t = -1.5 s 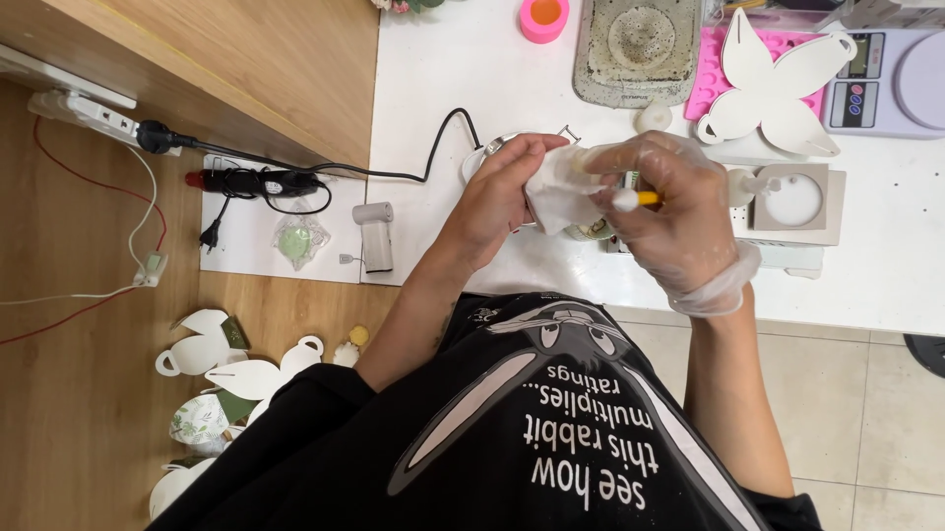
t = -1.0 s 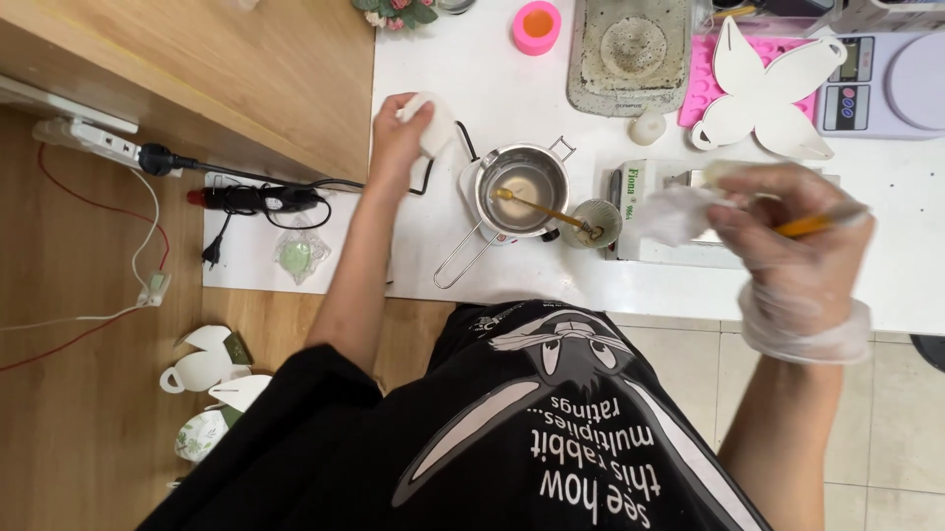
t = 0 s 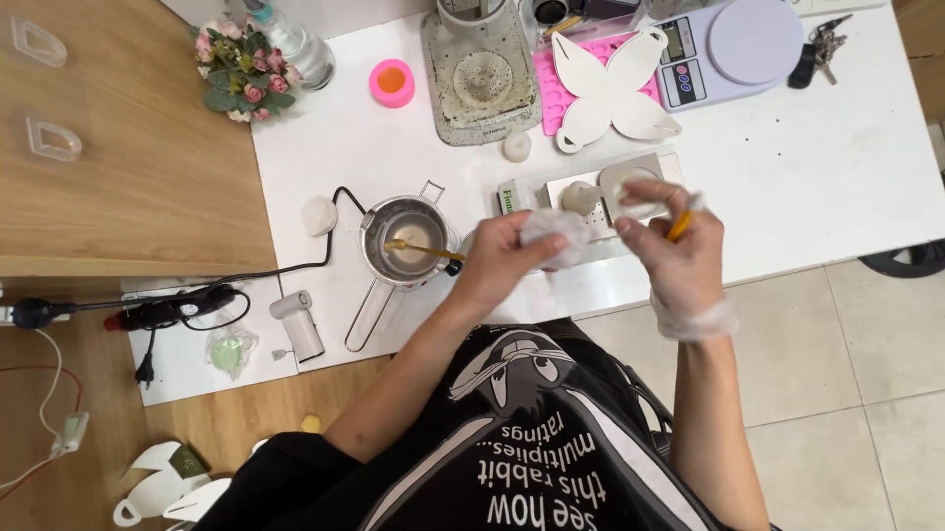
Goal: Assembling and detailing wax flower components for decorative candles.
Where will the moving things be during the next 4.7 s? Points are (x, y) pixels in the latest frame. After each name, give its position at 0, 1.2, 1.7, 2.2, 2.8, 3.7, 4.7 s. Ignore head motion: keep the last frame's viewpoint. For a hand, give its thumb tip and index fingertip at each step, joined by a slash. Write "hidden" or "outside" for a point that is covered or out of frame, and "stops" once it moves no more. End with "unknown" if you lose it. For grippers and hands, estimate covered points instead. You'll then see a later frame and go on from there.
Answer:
translucent white wax flower: (555, 236) (490, 191) (438, 191) (431, 197) (425, 212) (393, 216) (384, 217)
yellow sculpting tool with white tip: (679, 227) (583, 189) (519, 214) (510, 236) (512, 247) (500, 269) (505, 257)
left hand: (566, 247)/(573, 230) (489, 211)/(498, 186) (435, 219)/(423, 179) (389, 251)/(390, 177) (406, 235)/(422, 191) (377, 240)/(397, 179) (379, 249)/(395, 183)
right hand: (612, 232)/(618, 194) (516, 193)/(525, 189) (452, 207)/(470, 213) (433, 219)/(447, 199) (433, 234)/(478, 224) (407, 252)/(431, 245) (417, 262)/(434, 221)

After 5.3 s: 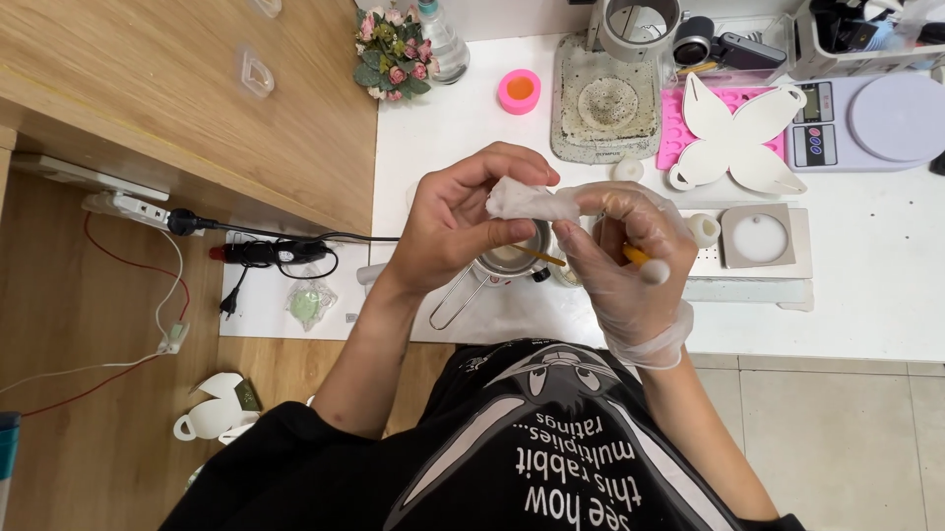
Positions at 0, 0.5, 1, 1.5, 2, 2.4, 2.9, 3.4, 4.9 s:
translucent white wax flower: (529, 202) (515, 216) (495, 221) (450, 221) (463, 222) (460, 217) (461, 217) (483, 209) (483, 215)
yellow sculpting tool with white tip: (635, 255) (619, 271) (635, 243) (573, 254) (563, 256) (571, 261) (622, 256) (688, 258) (594, 223)
long gold spoon: (539, 254) (539, 254) (539, 254) (510, 248) (514, 255) (518, 243) (542, 239) (535, 229) (507, 253)
left hand: (529, 232)/(538, 182) (499, 235)/(532, 209) (497, 239)/(505, 216) (457, 240)/(452, 213) (463, 234)/(464, 212) (456, 237)/(461, 211) (458, 234)/(463, 210) (481, 228)/(485, 203) (480, 235)/(479, 206)
right hand: (560, 226)/(579, 208) (551, 232)/(565, 214) (563, 218)/(576, 196) (542, 264)/(573, 256) (538, 266)/(552, 278) (556, 260)/(562, 254) (593, 244)/(590, 245) (631, 237)/(628, 241) (567, 226)/(572, 217)

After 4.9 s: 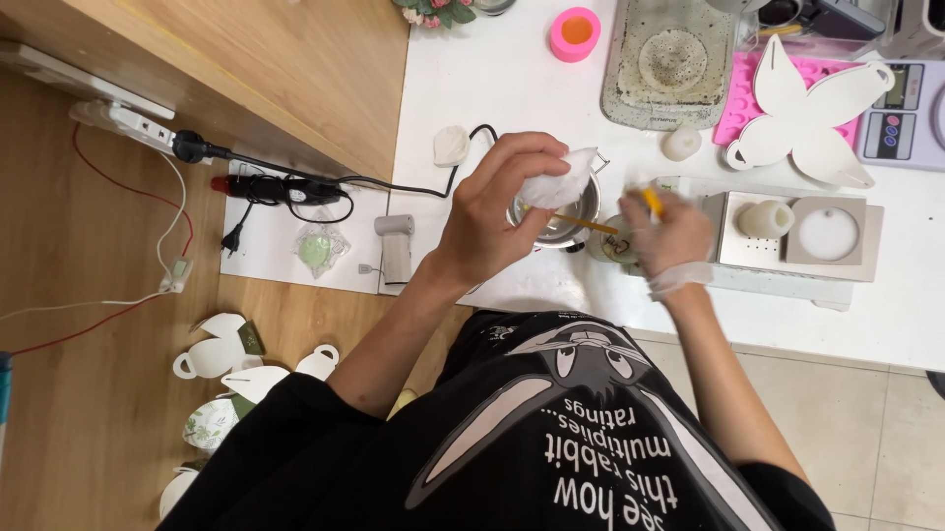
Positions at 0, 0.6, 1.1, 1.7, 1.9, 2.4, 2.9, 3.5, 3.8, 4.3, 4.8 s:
translucent white wax flower: (558, 180) (580, 210) (588, 197) (570, 195) (567, 196) (578, 195) (597, 203) (627, 176) (630, 175) (516, 177) (498, 180)
yellow sculpting tool with white tip: (653, 202) (686, 167) (689, 198) (682, 197) (675, 197) (674, 198) (679, 189) (712, 195) (715, 203) (665, 219) (636, 213)
long gold spoon: (582, 223) (582, 223) (582, 223) (582, 223) (582, 223) (582, 223) (582, 223) (582, 223) (582, 223) (582, 223) (564, 208)
left hand: (546, 202)/(559, 169) (576, 219)/(599, 199) (581, 216)/(585, 200) (588, 208)/(590, 157) (588, 210)/(593, 153) (601, 221)/(620, 118) (624, 224)/(623, 185) (647, 231)/(630, 162) (648, 210)/(637, 174) (536, 205)/(532, 181) (508, 204)/(506, 195)
right hand: (623, 202)/(629, 192) (609, 197)/(609, 179) (605, 222)/(610, 181) (596, 209)/(612, 189) (594, 211)/(607, 191) (607, 204)/(599, 185) (643, 200)/(624, 189) (654, 198)/(656, 177) (655, 201)/(649, 184) (624, 214)/(661, 217) (615, 209)/(613, 223)

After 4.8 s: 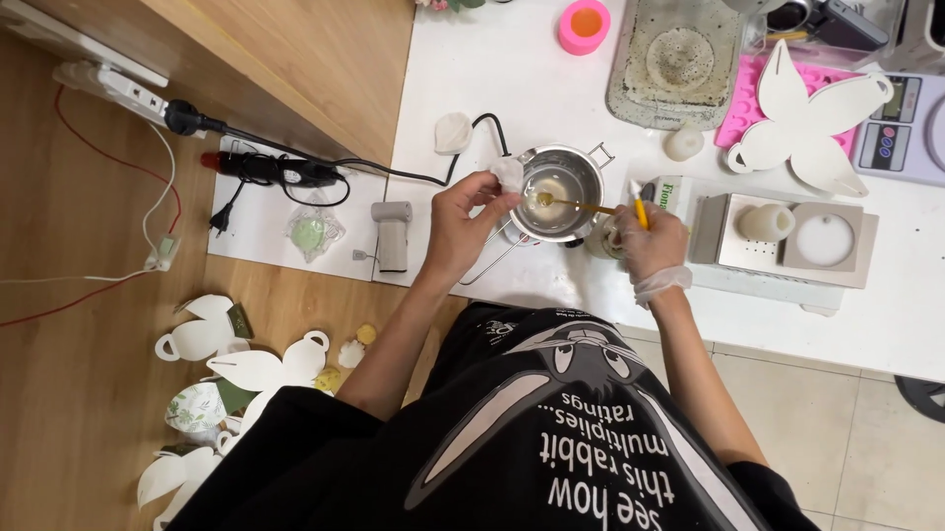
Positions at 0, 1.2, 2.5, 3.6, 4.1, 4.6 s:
translucent white wax flower: (506, 174) (560, 174) (546, 175) (569, 198) (571, 180) (568, 179)
yellow sculpting tool with white tip: (641, 214) (746, 278) (645, 211) (660, 213) stops
long gold spoon: (583, 205) (681, 187) (595, 202) (595, 202) hidden hidden
left hand: (516, 198)/(514, 189) (567, 193)/(559, 179) (558, 195)/(550, 169) (584, 218)/(581, 187) (583, 206)/(586, 178) (585, 202)/(583, 174)
right hand: (620, 209)/(617, 224) (717, 227)/(712, 270) (604, 199)/(614, 179) (592, 206)/(608, 195) (594, 213)/(603, 192) (599, 208)/(611, 187)

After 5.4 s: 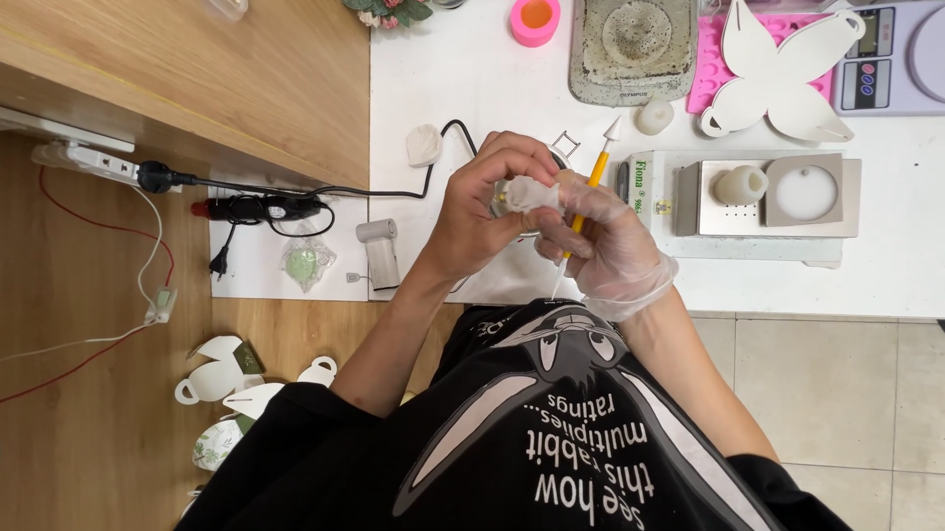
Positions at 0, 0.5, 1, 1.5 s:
translucent white wax flower: (529, 195) (532, 165) (532, 167) (546, 179)
yellow sculpting tool with white tip: (589, 192) (627, 184) (633, 200) (635, 198)
left hand: (560, 221)/(548, 188) (562, 195)/(550, 159) (558, 193)/(553, 161) (564, 198)/(561, 152)
right hand: (570, 191)/(557, 192) (572, 181)/(571, 171) stops

